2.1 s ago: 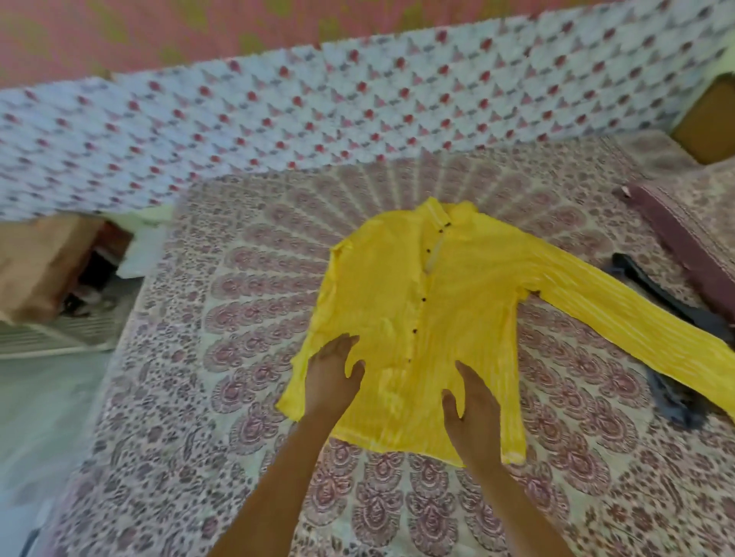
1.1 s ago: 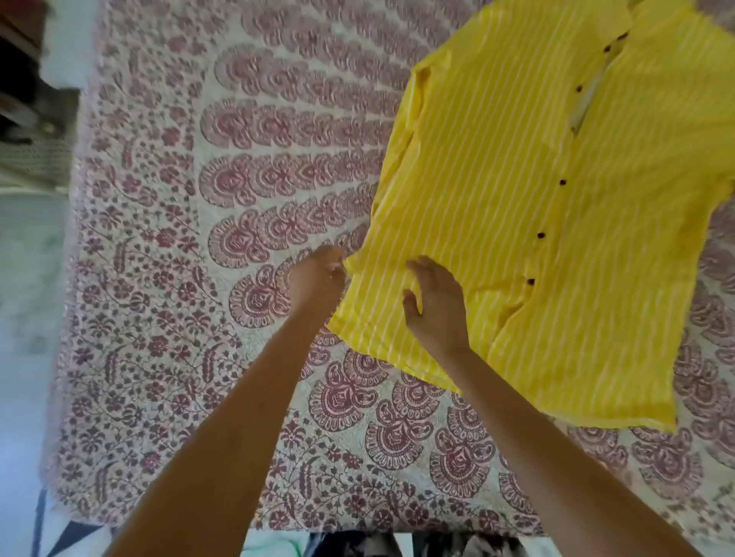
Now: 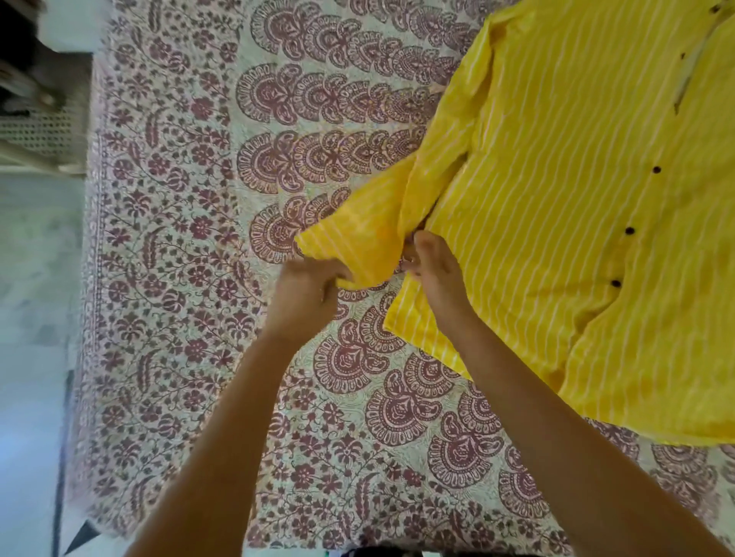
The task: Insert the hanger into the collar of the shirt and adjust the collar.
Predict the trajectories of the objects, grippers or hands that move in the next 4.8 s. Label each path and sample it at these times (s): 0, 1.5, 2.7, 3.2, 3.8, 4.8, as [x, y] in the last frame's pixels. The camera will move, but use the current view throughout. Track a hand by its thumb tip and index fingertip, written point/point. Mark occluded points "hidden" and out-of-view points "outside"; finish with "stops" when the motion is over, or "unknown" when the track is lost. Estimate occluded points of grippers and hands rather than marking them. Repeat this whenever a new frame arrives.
yellow striped shirt: [652, 175] [636, 170] [643, 204] [643, 184] [644, 146] [646, 168]
left hand: [325, 281]/[350, 275] [219, 211]/[225, 223] unknown
right hand: [410, 239]/[404, 236] [393, 158]/[386, 158] [505, 2]/outside unknown

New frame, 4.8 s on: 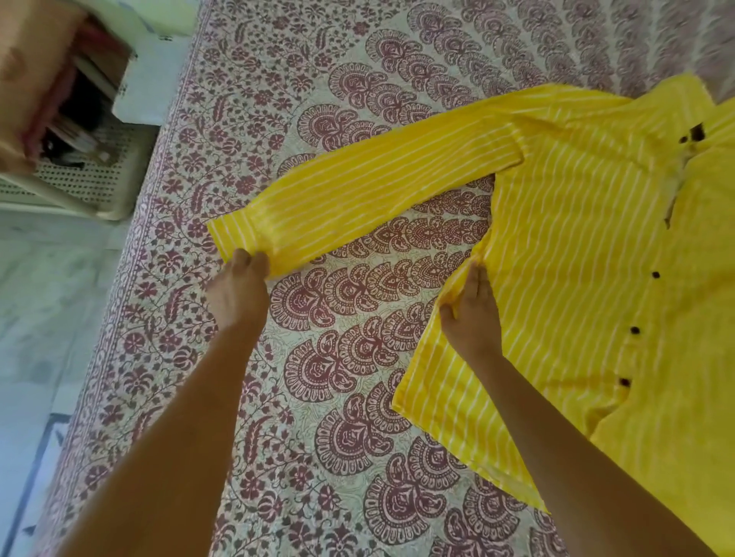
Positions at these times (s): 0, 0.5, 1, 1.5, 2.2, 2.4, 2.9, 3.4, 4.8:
yellow striped shirt: [655, 278] [637, 281] [637, 281] [637, 281] [637, 281] [637, 281] [637, 281] [637, 281] [606, 298]
black plastic hanger: hidden hidden outside outside outside outside outside outside [595, 70]
left hand: [248, 279]/[260, 272] [319, 306]/[321, 281] [577, 339]/[579, 307] outside outside outside outside unknown
right hand: [444, 302]/[476, 263] [456, 351]/[470, 311] [706, 402]/[703, 364] outside outside outside outside unknown

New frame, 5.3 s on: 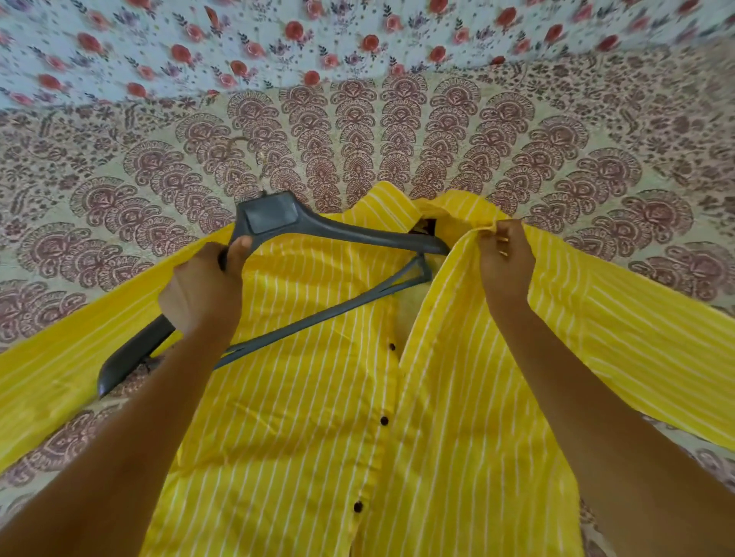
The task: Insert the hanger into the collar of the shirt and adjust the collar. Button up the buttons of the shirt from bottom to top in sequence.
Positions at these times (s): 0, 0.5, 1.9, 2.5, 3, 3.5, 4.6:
yellow striped shirt: [388, 420] [396, 419] [396, 457] [396, 404] [397, 401] [393, 402] [378, 442]
black plastic hanger: [273, 223] [430, 194] [487, 193] [442, 187] [440, 189] [440, 189] hidden
left hand: [240, 234]/[226, 266] [430, 186]/[400, 212] [348, 214]/[349, 215] [421, 202]/[426, 215] [375, 233]/[384, 213] [363, 213]/[358, 204] [486, 364]/[480, 341]
right hand: [487, 233]/[484, 237] [478, 233]/[471, 224] [507, 212]/[528, 185] [474, 213]/[493, 196] [427, 273]/[450, 236] [446, 283]/[447, 271] [569, 427]/[577, 387]

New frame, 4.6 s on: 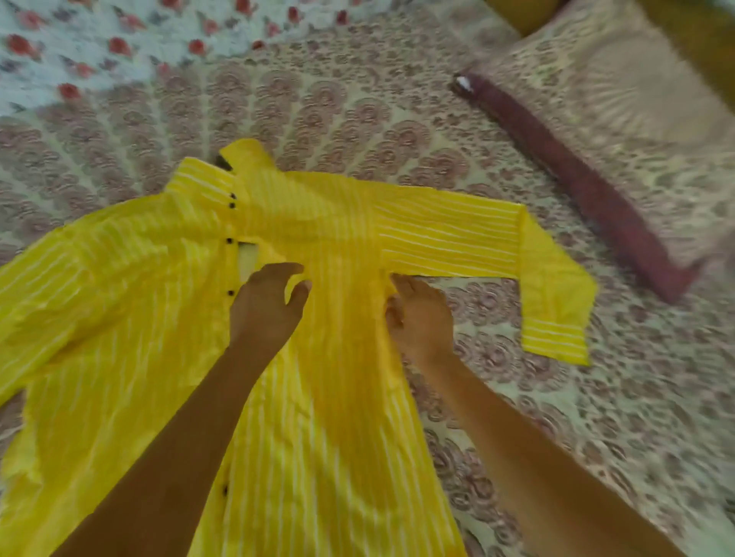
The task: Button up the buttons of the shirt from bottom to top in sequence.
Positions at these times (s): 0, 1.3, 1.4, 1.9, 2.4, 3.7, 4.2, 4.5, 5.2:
yellow striped shirt: [235, 373] [469, 330] [461, 326] [356, 355] [308, 375] [244, 370] [242, 382] [239, 395] [246, 409]
left hand: [307, 278]/[302, 265] [530, 280]/[505, 278] [533, 278]/[493, 281] [523, 339]/[518, 307] [312, 312]/[304, 285] outside outside outside outside
right hand: [390, 306]/[391, 277] outside outside [684, 351]/[705, 339] [401, 327]/[404, 297] outside outside outside outside/[313, 553]

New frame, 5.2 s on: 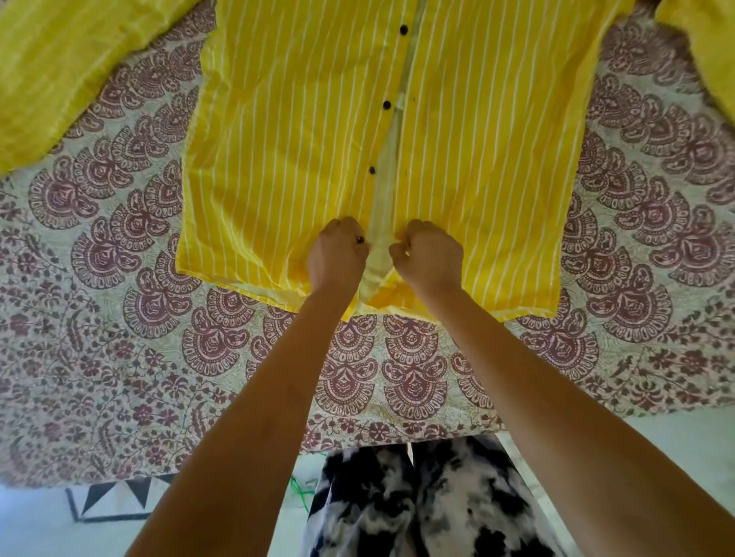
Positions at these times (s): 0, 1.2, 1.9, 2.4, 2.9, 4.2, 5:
yellow striped shirt: [402, 63] [383, 93] [392, 96] [392, 100] [391, 105] [393, 115] [399, 94]
left hand: [362, 244]/[358, 238] [372, 242]/[373, 239] [374, 245]/[378, 240] [374, 245]/[380, 241] [375, 242]/[382, 242] [357, 237]/[365, 228] [382, 173]/[392, 162]
right hand: [403, 243]/[408, 238] [397, 266]/[388, 246] [397, 267]/[397, 245] [393, 251]/[386, 245] [384, 250]/[385, 246] [400, 247]/[392, 248] [415, 192]/[412, 179]

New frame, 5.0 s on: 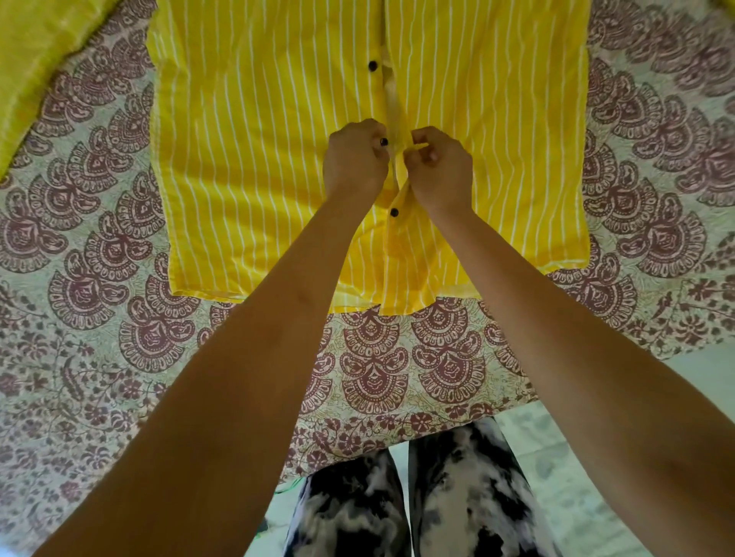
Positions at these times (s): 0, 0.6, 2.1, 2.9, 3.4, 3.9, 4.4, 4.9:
yellow striped shirt: [379, 40] [386, 38] [382, 23] [385, 0] outside outside stops
left hand: [372, 139]/[381, 126] [397, 133]/[404, 127] [382, 141]/[382, 141] [388, 143]/[387, 138] [377, 140]/[380, 137] [354, 51]/[373, 42] [362, 78]/[381, 61] [377, 68]/[385, 66]
right hand: [413, 153]/[406, 140] [412, 159]/[406, 145] [398, 142]/[397, 141] [402, 137]/[397, 140] [400, 136]/[392, 148] [381, 96]/[404, 50] [396, 67]/[413, 48] [413, 48]/[409, 54]

